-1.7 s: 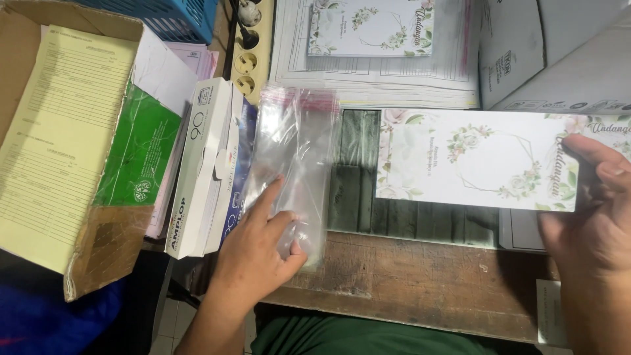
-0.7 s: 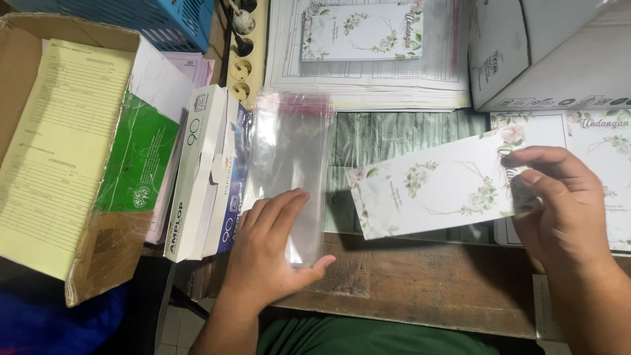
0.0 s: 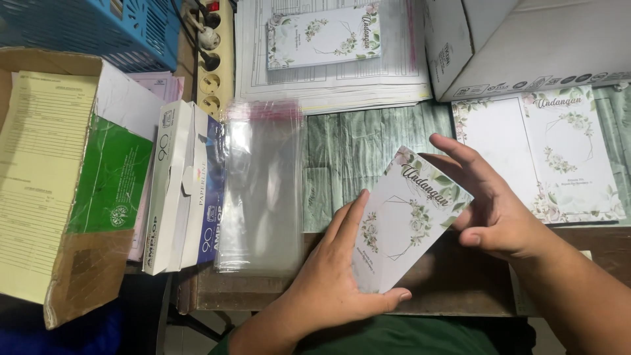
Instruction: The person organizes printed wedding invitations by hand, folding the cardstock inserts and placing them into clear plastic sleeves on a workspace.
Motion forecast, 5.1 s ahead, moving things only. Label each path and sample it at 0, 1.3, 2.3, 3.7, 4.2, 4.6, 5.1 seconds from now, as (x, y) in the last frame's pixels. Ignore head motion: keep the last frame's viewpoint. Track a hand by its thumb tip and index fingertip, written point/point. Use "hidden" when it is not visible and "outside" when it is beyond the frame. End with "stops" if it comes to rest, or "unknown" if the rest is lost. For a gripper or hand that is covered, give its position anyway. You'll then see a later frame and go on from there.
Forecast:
floral invitation card: (404, 219) (422, 233) (383, 205) (395, 205) (397, 216) stops
left hand: (405, 296)/(364, 190) (371, 314)/(392, 203) (341, 221)/(325, 189) (360, 237)/(358, 232) (353, 222)/(339, 239) (335, 220)/(332, 207) (331, 218)/(329, 210)
right hand: (461, 237)/(436, 142) (425, 224)/(414, 203) (435, 204)/(428, 175) (436, 214)/(434, 175) (431, 211)/(427, 194) (453, 193)/(448, 175) (459, 197)/(450, 185)

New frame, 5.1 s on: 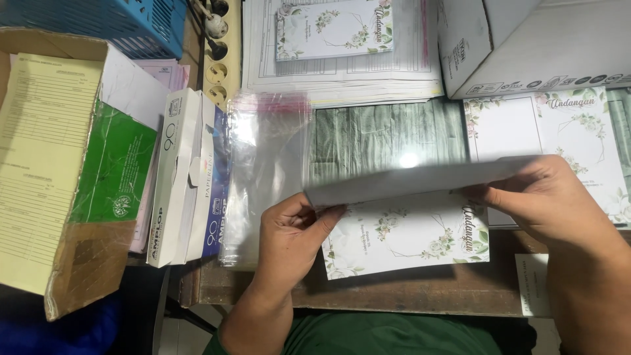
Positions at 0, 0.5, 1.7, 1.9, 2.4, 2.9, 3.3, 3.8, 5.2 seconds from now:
floral invitation card: (409, 209) (404, 201) (377, 139) (391, 143) (581, 115) (569, 116) (570, 116) (511, 95) (511, 95)
left hand: (342, 212)/(341, 204) (350, 214)/(329, 222) (333, 199)/(333, 189) (360, 219)/(333, 239) (393, 253)/(392, 231) (392, 250)/(392, 236) (392, 251)/(392, 237) (389, 256)/(388, 242) (349, 215)/(338, 214)
right hand: (472, 194)/(462, 182) (464, 198)/(464, 194) (498, 188)/(488, 141) (468, 184)/(473, 155) (609, 141)/(624, 108) (603, 141)/(618, 120) (604, 141)/(623, 119) (613, 130)/(627, 115) (363, 47)/outside

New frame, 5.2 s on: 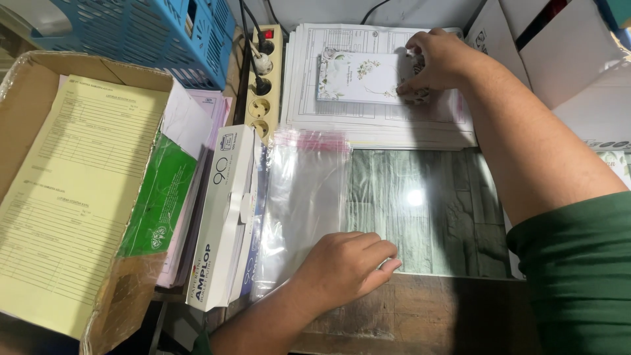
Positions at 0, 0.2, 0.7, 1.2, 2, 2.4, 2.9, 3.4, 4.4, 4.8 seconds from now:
floral invitation card: (373, 77) (373, 76) (376, 68) (376, 64) (446, 253) (413, 215) (409, 209) (437, 217) (550, 176) (537, 181)
clear plastic sleeve: (385, 78) (386, 77) (391, 70) (390, 67) (487, 264) (451, 218) (446, 211) (444, 220) (341, 230) (341, 234)
left hand: (395, 261)/(384, 260) (393, 261)/(384, 260) (393, 260)/(383, 258) (391, 259)/(383, 256) (386, 246)/(389, 253) (356, 215)/(359, 203) (353, 214)/(355, 202) (352, 214)/(355, 203) (295, 277)/(266, 237) (323, 296)/(256, 255)
right hand: (401, 95)/(411, 53) (400, 95)/(410, 52) (423, 59)/(425, 48) (425, 48)/(425, 44) (509, 232)/(496, 201) (531, 213)/(543, 187) (567, 193)/(514, 205) (552, 211)/(496, 214) (629, 195)/(627, 172) (614, 199)/(615, 172)

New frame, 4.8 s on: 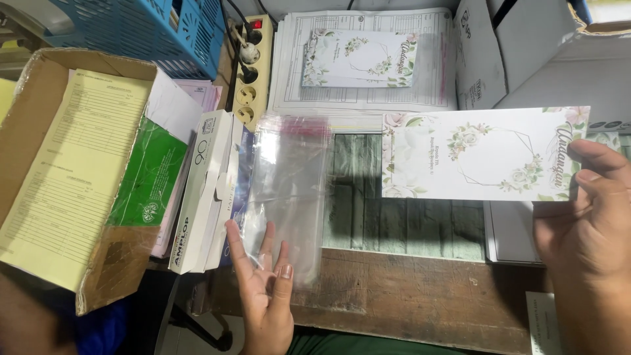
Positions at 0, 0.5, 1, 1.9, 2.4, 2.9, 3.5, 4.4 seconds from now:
floral invitation card: (483, 155) (471, 157) (465, 164) (462, 164) (462, 163) (464, 164) (459, 165) (451, 172)
left hand: (285, 264)/(228, 226) (282, 214)/(224, 177) (271, 246)/(222, 216) (277, 269)/(243, 239) (331, 266)/(300, 229) (301, 244)/(294, 218) (288, 243)/(274, 204) (288, 234)/(289, 201)
right hand: (580, 176)/(582, 149) (567, 175)/(565, 149) (559, 181)/(557, 154) (555, 181)/(551, 153) (554, 181)/(550, 154) (557, 183)/(553, 154) (550, 180)/(547, 153) (541, 183)/(534, 157)

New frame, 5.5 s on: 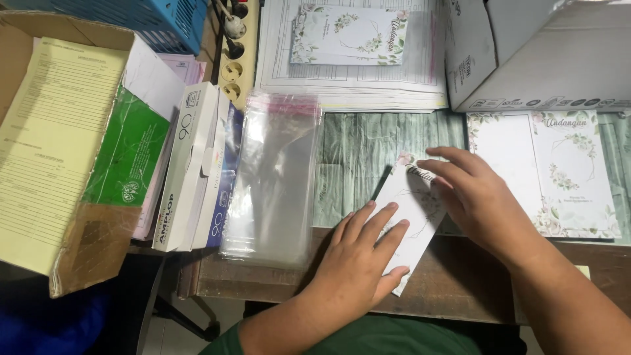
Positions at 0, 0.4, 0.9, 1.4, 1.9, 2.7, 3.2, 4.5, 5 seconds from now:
floral invitation card: (404, 217) (400, 226) (404, 223) (402, 223) (399, 229) (402, 231) (402, 232) (408, 246) (409, 240)
left hand: (405, 270)/(404, 225) (410, 290)/(395, 228) (402, 281)/(400, 231) (401, 282)/(405, 229) (399, 284)/(407, 229) (410, 286)/(408, 231) (404, 284)/(408, 229) (407, 293)/(388, 231) (396, 280)/(386, 212)
right hand: (436, 186)/(424, 164) (413, 204)/(401, 175) (447, 174)/(440, 155) (423, 196)/(425, 164) (422, 193)/(420, 186) (432, 190)/(420, 163) (448, 185)/(430, 158) (416, 214)/(415, 182) (421, 202)/(416, 177)

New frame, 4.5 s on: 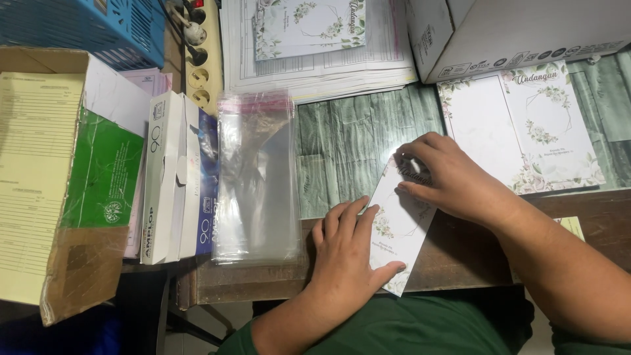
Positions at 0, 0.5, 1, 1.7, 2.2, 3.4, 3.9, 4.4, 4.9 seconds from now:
floral invitation card: (398, 221) (398, 214) (376, 192) (376, 201) (367, 155) (379, 139) (385, 144) (392, 147) (370, 137)
left hand: (403, 267)/(376, 209) (391, 256)/(369, 189) (380, 241)/(343, 185) (359, 206)/(359, 198) (355, 180)/(366, 186) (380, 212)/(336, 120) (383, 221)/(344, 126) (383, 229)/(346, 126) (360, 184)/(297, 113)
right hand: (402, 188)/(397, 157) (405, 175)/(397, 152) (415, 164)/(404, 136) (434, 142)/(429, 110) (416, 162)/(414, 117) (381, 190)/(383, 127) (390, 196)/(387, 145) (388, 202)/(370, 139) (384, 166)/(420, 70)

